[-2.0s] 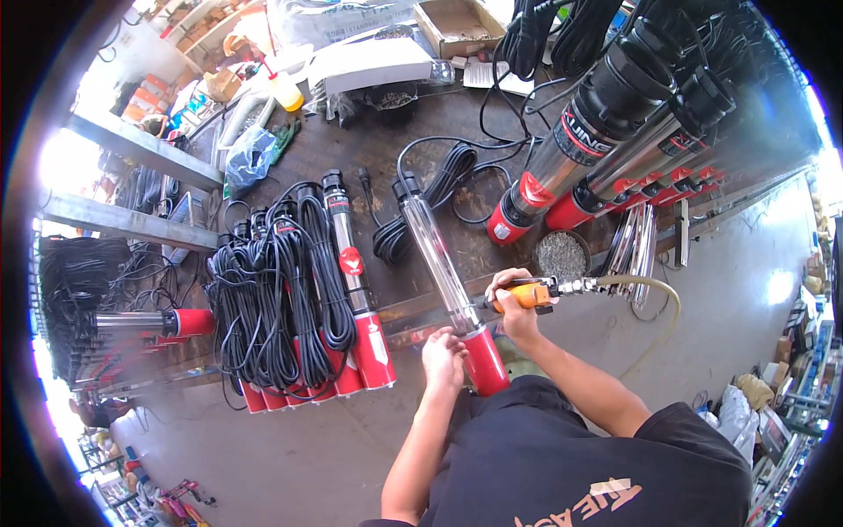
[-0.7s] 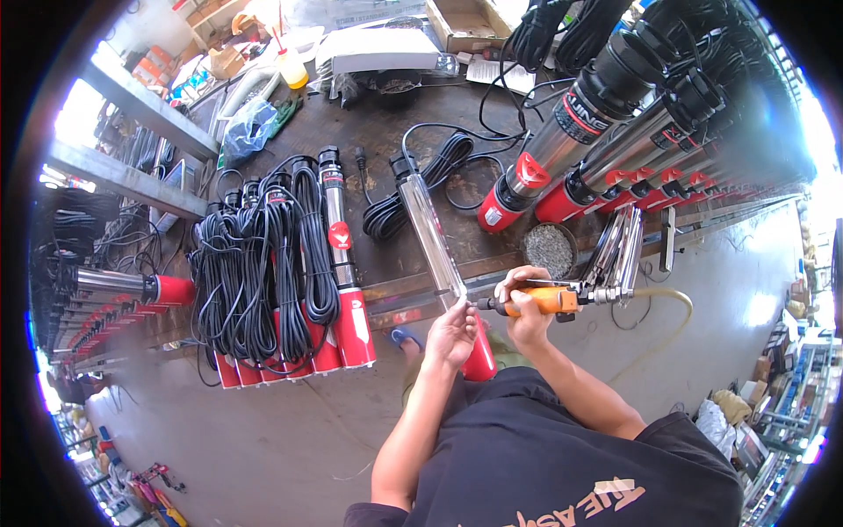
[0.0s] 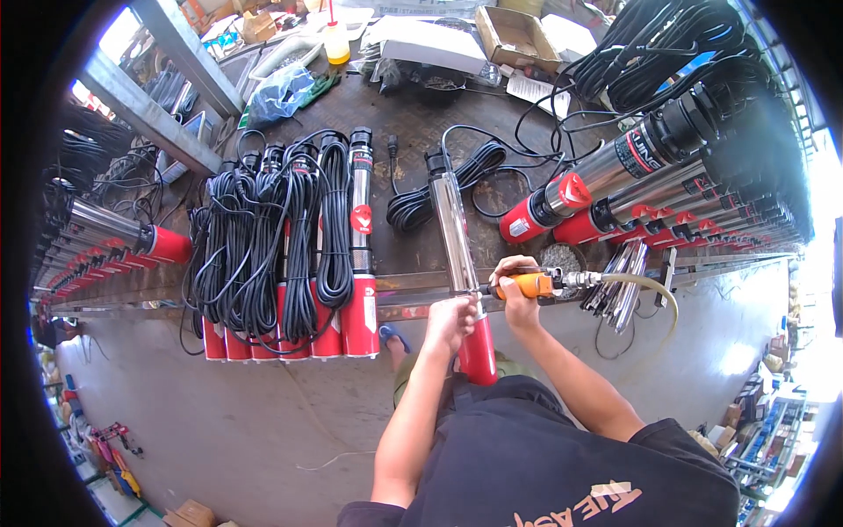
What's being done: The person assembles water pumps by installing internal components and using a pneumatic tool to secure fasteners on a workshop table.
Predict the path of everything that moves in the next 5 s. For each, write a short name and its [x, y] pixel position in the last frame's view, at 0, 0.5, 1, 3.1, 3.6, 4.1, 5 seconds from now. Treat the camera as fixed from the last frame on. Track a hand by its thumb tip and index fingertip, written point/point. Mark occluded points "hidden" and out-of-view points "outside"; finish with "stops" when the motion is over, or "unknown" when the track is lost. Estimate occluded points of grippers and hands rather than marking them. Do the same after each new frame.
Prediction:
orange pneumatic screwdriver: [528, 285] [521, 286] [552, 303] hidden [544, 281] stops
steel pump with red base: [457, 256] [460, 258] [456, 259] [392, 229] [404, 216] stops
coiled black power cable: [464, 175] [464, 175] [464, 175] [570, 203] [358, 231] [382, 212] [382, 212]
left hand: [468, 295]/[475, 301] [479, 301]/[462, 311] [479, 298]/[452, 311] [429, 236]/[415, 228] [292, 275]/[294, 265] [260, 271]/[267, 263] [672, 170]/[696, 111]
right hand: [501, 279]/[507, 268] [490, 283]/[497, 274] [551, 287]/[547, 268] [628, 155]/[468, 110] [363, 242]/[372, 232] [483, 265]/[500, 247] [563, 297]/[571, 273]

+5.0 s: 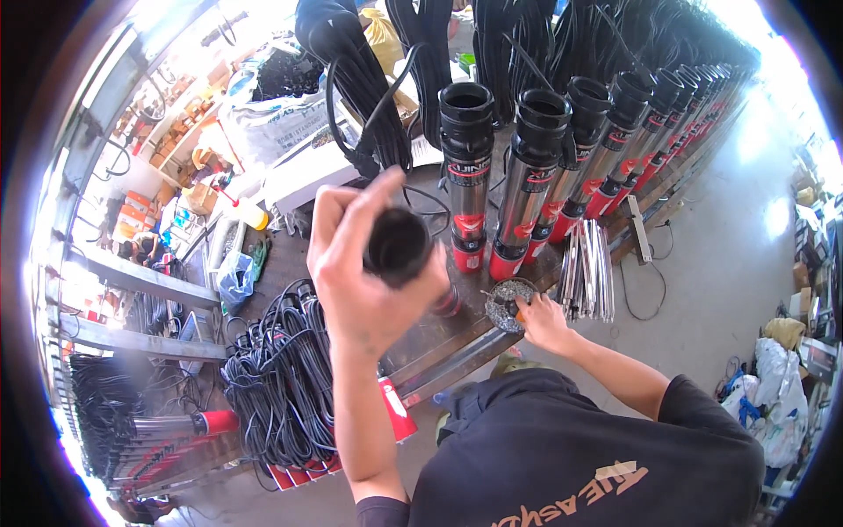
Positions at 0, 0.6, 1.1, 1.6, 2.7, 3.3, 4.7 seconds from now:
steel pump with red base: [419, 270] [382, 385] [362, 420] [364, 397] [369, 407] [373, 407] [437, 424]
coiled black power cable: [358, 86] [350, 62] [342, 65] [314, 90] [384, 251] [407, 239] [409, 273]
left hand: [424, 249]/[397, 176] [383, 439]/[373, 427] outside/[362, 517] [361, 515]/[361, 501] [367, 521]/[363, 508] outside/[354, 514] [527, 513]/[510, 509]
right hand: [527, 325]/[523, 300] [346, 144]/[378, 103] [318, 115]/[342, 93] [308, 129]/[329, 136] [412, 305]/[414, 323] [378, 265]/[391, 242] [439, 339]/[414, 367]

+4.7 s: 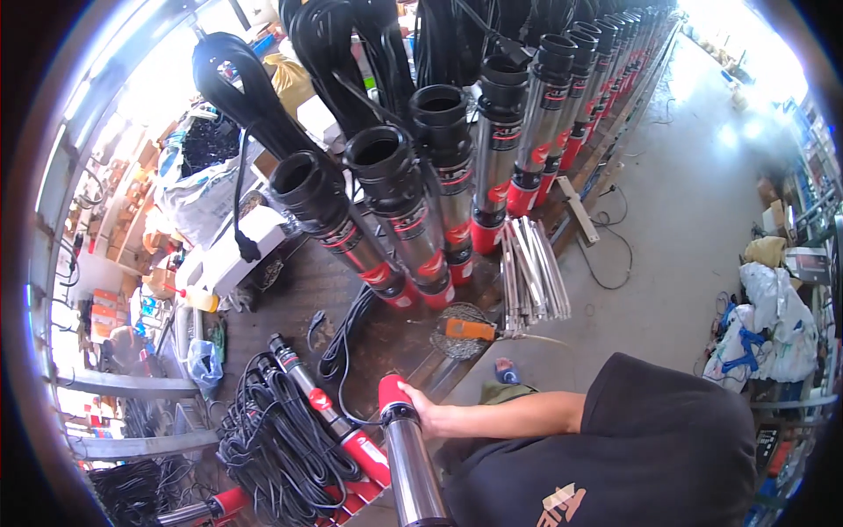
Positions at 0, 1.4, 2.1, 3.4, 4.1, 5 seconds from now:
steel pump with red base: [412, 468] [461, 472] [471, 469] [466, 470] [306, 355] [363, 348]
left hand: outside [402, 372]/[389, 350] [391, 422]/[388, 410] [434, 439]/[406, 422] [348, 386]/[356, 382] [376, 380]/[386, 390]
right hand: [400, 380]/[383, 412] [415, 390]/[407, 367] [359, 386]/[372, 397] [455, 406]/[452, 404] [351, 396]/[344, 371] [396, 383]/[395, 377]

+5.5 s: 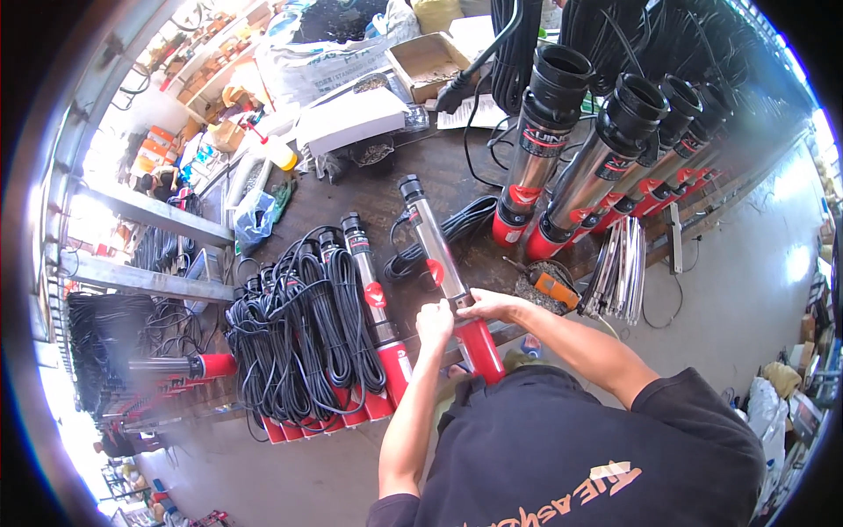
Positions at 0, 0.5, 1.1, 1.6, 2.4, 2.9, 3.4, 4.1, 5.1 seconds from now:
orange pneumatic screwdriver: [555, 289] [555, 289] [555, 289] [555, 289] [555, 289] [555, 289] [555, 289] [558, 289] [533, 283]
steel pump with red base: [443, 265] [445, 262] [444, 262] [444, 264] [458, 267] [460, 271] [453, 276] stops
left hand: [446, 299]/[443, 310] [456, 305]/[450, 306] [483, 320]/[443, 305] [478, 317]/[455, 302] [491, 295]/[457, 293] [490, 297]/[455, 296] [479, 304]/[461, 293] stops
right hand: [456, 314]/[460, 312] [462, 301]/[457, 302] [453, 306]/[471, 289] [458, 303]/[461, 296] [544, 305]/[544, 303] [542, 305]/[545, 303] [507, 298]/[505, 293] [532, 272]/[522, 281] [503, 273]/[511, 251]

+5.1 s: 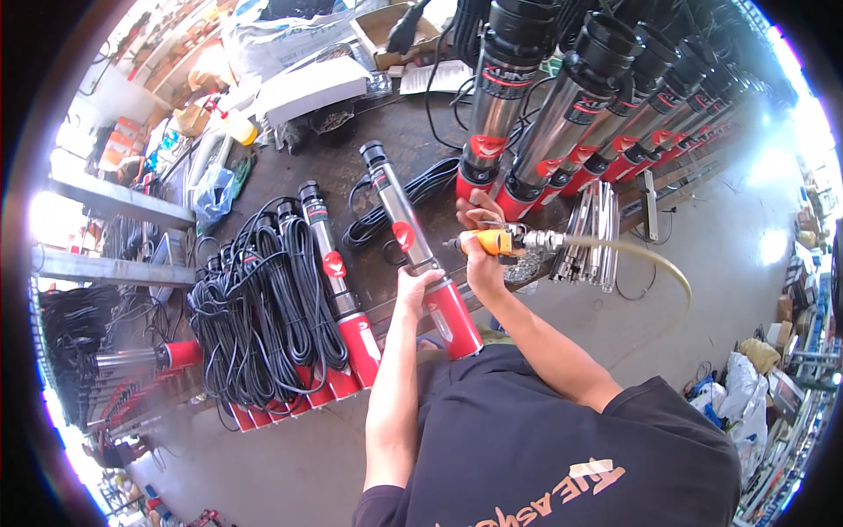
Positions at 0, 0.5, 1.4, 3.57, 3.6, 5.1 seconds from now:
orange pneumatic screwdriver: [498, 241] [489, 239] [481, 241] [604, 284] [607, 285] [497, 260]
left hand: [441, 272]/[419, 263] [444, 270]/[424, 263] [444, 271]/[423, 264] [520, 252]/[514, 255] [523, 252]/[517, 255] [433, 282]/[440, 279]
right hand: [466, 235]/[474, 211] [461, 237]/[472, 227] [453, 240]/[467, 227] [570, 259]/[581, 252] [573, 261]/[583, 254] [471, 265]/[469, 261]

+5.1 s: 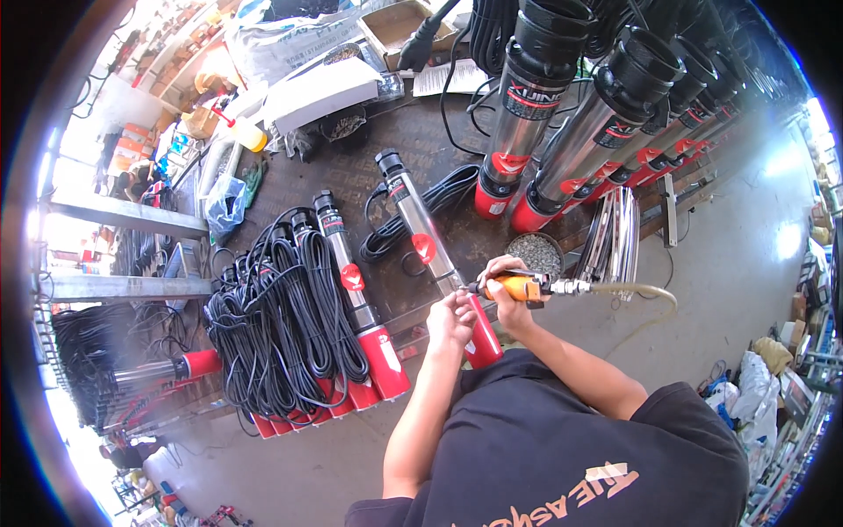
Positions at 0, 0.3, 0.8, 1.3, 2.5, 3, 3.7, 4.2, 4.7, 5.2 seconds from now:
orange pneumatic screwdriver: [519, 286] [513, 272] [498, 272] [530, 261] [549, 273] [468, 245] [427, 166] [419, 152] [429, 148] [451, 166]
left hand: [453, 294]/[460, 291] [442, 296]/[451, 299] [422, 279]/[433, 289] [453, 268]/[435, 284] [466, 252]/[479, 257] [434, 229]/[444, 236] [411, 194]/[415, 190] [388, 227]/[393, 222] [409, 205]/[417, 203] [417, 198]/[424, 196]
right hand: [491, 281]/[489, 277] [485, 269]/[489, 261] [464, 274]/[470, 267] [503, 258]/[507, 244] [516, 261]/[523, 241] [440, 238]/[443, 225] [406, 168]/[406, 157] [398, 159]/[399, 150] [405, 155]/[403, 142] [425, 170]/[422, 151]

